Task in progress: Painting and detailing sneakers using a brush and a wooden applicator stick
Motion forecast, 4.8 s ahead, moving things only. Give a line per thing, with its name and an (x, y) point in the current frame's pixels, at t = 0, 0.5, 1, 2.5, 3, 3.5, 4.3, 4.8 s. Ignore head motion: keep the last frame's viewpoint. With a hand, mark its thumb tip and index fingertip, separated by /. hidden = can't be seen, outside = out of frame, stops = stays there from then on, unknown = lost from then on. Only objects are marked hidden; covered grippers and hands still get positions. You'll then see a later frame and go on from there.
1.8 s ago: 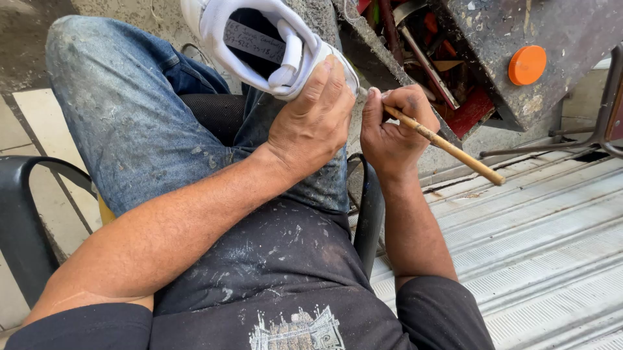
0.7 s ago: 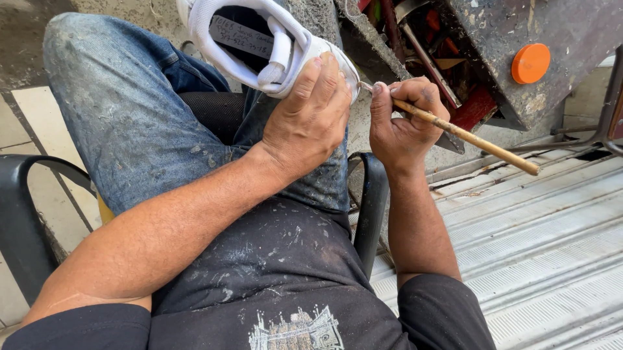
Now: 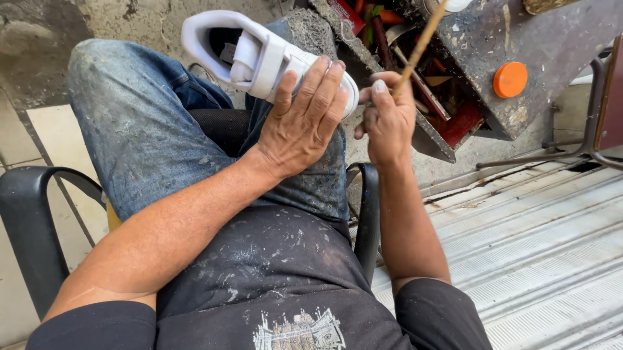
white velcro sneaker: (270, 64) (269, 65) (267, 83) (282, 78) (313, 116) (304, 159) stops
wooden-handled paintbrush: (411, 63) (384, 54) (376, 108) (415, 119) (435, 110) (397, 63) (373, 73) (382, 73)
left hand: (329, 107)/(346, 87) (325, 110)/(342, 77) (290, 142)/(309, 125) (333, 130)/(339, 98) (326, 166)/(351, 74) (305, 68)/(277, 111) (324, 87)/(281, 101) (305, 94)/(319, 102)
right hand: (380, 83)/(375, 80) (356, 79)/(359, 95) (328, 141)/(322, 146) (345, 164)/(354, 155) (351, 139)/(361, 113) (339, 116)/(331, 81) (325, 118)/(318, 85) (333, 114)/(327, 81)

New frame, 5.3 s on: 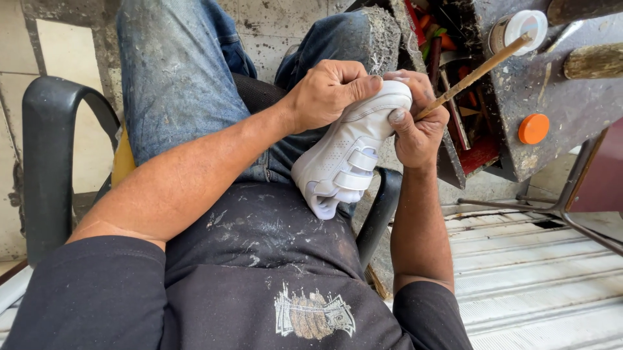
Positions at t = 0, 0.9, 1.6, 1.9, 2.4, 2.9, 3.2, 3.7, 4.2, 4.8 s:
white velcro sneaker: (349, 148) (359, 150) (364, 161) (363, 161) (354, 133) (345, 125) (346, 123) (343, 131) (341, 132) (347, 129)
wooden-handled paintbrush: (456, 89) (567, 167) (503, 171) (589, 170) (459, 83) (542, 101) (604, 134) outside outside (607, 99)
left hand: (381, 81)/(358, 102) (387, 136)/(380, 100) (410, 144)/(406, 102) (406, 155)/(396, 113) (377, 107)/(391, 73) (387, 79)/(373, 63) (385, 74)/(364, 42) (381, 79)/(354, 50) (380, 80)/(353, 50) (382, 80)/(359, 47)
right hand: (397, 112)/(387, 83) (524, 147)/(474, 154) (440, 156)/(439, 165) (495, 186)/(486, 201) (421, 105)/(398, 106) (476, 95)/(454, 110) (554, 109)/(549, 99) (560, 29)/(573, 22) (575, 27)/(586, 23) (582, 52)/(584, 71)

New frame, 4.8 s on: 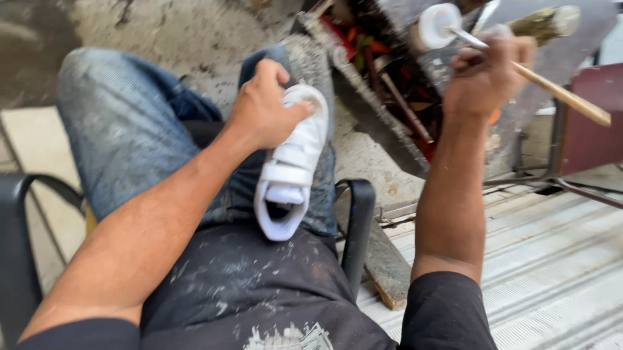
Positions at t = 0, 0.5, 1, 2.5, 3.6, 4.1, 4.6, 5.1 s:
wooden-handled paintbrush: (529, 75) (414, 135) (392, 141) (379, 158) (375, 151) (374, 146) (374, 153) (426, 156)
right hand: (492, 37)/(499, 53) (362, 111)/(372, 112) (339, 114)/(349, 116) (343, 125)/(341, 132) (329, 114)/(332, 128) (329, 111)/(333, 125) (335, 122)/(334, 134) (363, 138)/(362, 141)

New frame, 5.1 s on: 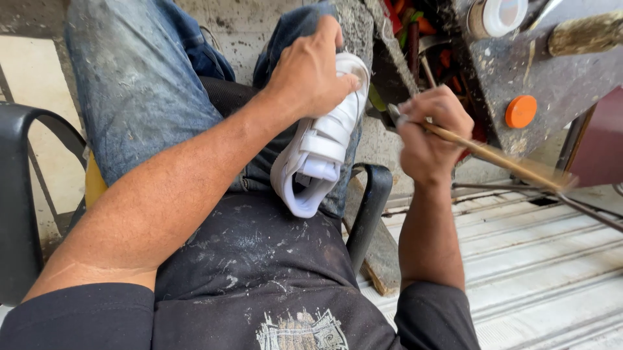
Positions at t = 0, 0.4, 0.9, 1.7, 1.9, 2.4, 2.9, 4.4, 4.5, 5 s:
white velcro sneaker: (320, 134) (335, 153) (330, 167) (291, 210) (290, 210) (291, 198) (290, 200) (301, 183) (300, 185) (302, 192)
wooden-handled paintbrush: (477, 148) (449, 87) (430, 116) (446, 235) (454, 249) (518, 158) (412, 140) (416, 108) (416, 112) (409, 135)
left hand: (353, 83)/(336, 49) (379, 134)/(374, 84) (376, 156)/(371, 102) (358, 214)/(373, 184) (355, 214)/(362, 184) (368, 192)/(381, 148) (367, 172)/(371, 129) (364, 136)/(363, 106) (365, 137)/(361, 107) (370, 149)/(372, 109)
right hand: (408, 118)/(410, 122) (410, 97)/(378, 98) (396, 118)/(373, 116) (372, 240)/(373, 163) (371, 241)/(371, 173) (425, 158)/(404, 153) (382, 138)/(360, 147) (379, 114)/(365, 135) (378, 115)/(364, 136) (385, 127)/(368, 139)

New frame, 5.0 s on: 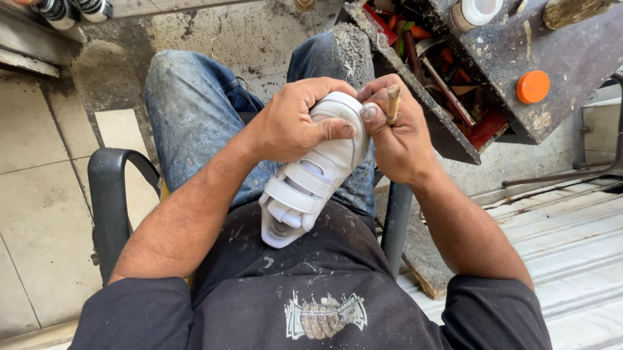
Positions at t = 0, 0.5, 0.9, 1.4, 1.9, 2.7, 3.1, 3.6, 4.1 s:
white velcro sneaker: (313, 169) (319, 175) (319, 180) (318, 171) (305, 150) (328, 119) (326, 122) (333, 122) (338, 138)
wooden-handled paintbrush: (392, 109) (384, 99) (382, 112) (382, 93) (399, 73) (472, 91) (464, 100) (442, 125) (453, 100)
left hand: (360, 124)/(359, 95) (364, 132)/(367, 101) (367, 136)/(371, 114) (360, 128)/(363, 112) (335, 121)/(323, 70) (349, 84)/(325, 56) (343, 90)/(316, 59) (343, 90)/(314, 56) (352, 113)/(347, 71)
right hand: (368, 104)/(362, 121) (364, 100)/(375, 124) (358, 110)/(379, 128) (371, 113)/(348, 116) (360, 101)/(345, 102) (435, 93)/(412, 100) (430, 98)/(395, 103) (387, 106)/(393, 108) (398, 104)/(391, 91)

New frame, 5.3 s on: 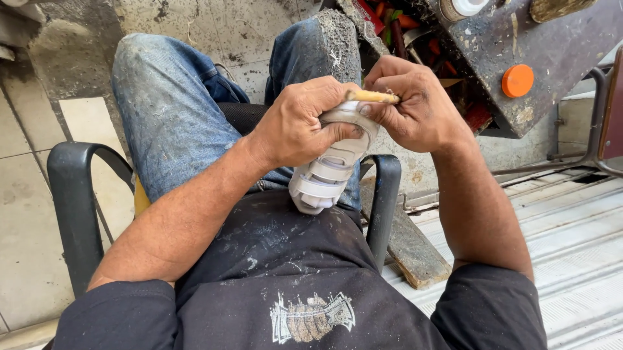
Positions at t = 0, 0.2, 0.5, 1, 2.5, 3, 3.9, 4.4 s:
white velcro sneaker: (333, 156) (339, 151) (331, 167) (300, 175) (305, 65) (335, 42) (326, 59) (303, 1)
wooden-handled paintbrush: (383, 98) (400, 95) (407, 103) (370, 144) (383, 120) (428, 40) (414, 36) (413, 57)
left hand: (364, 133)/(361, 102) (357, 130)/(356, 91) (381, 141)/(382, 109) (326, 192)/(301, 161) (257, 51)/(278, 67) (333, 67)/(323, 1) (310, 76)/(332, 20) (256, 24)/(233, 7)
right hand: (364, 106)/(384, 117) (385, 101)/(387, 113) (385, 110)/(404, 126) (354, 152)/(360, 161) (327, 123)/(343, 75) (387, 43)/(375, 57) (360, 96)/(362, 38) (337, 58)/(367, 26)

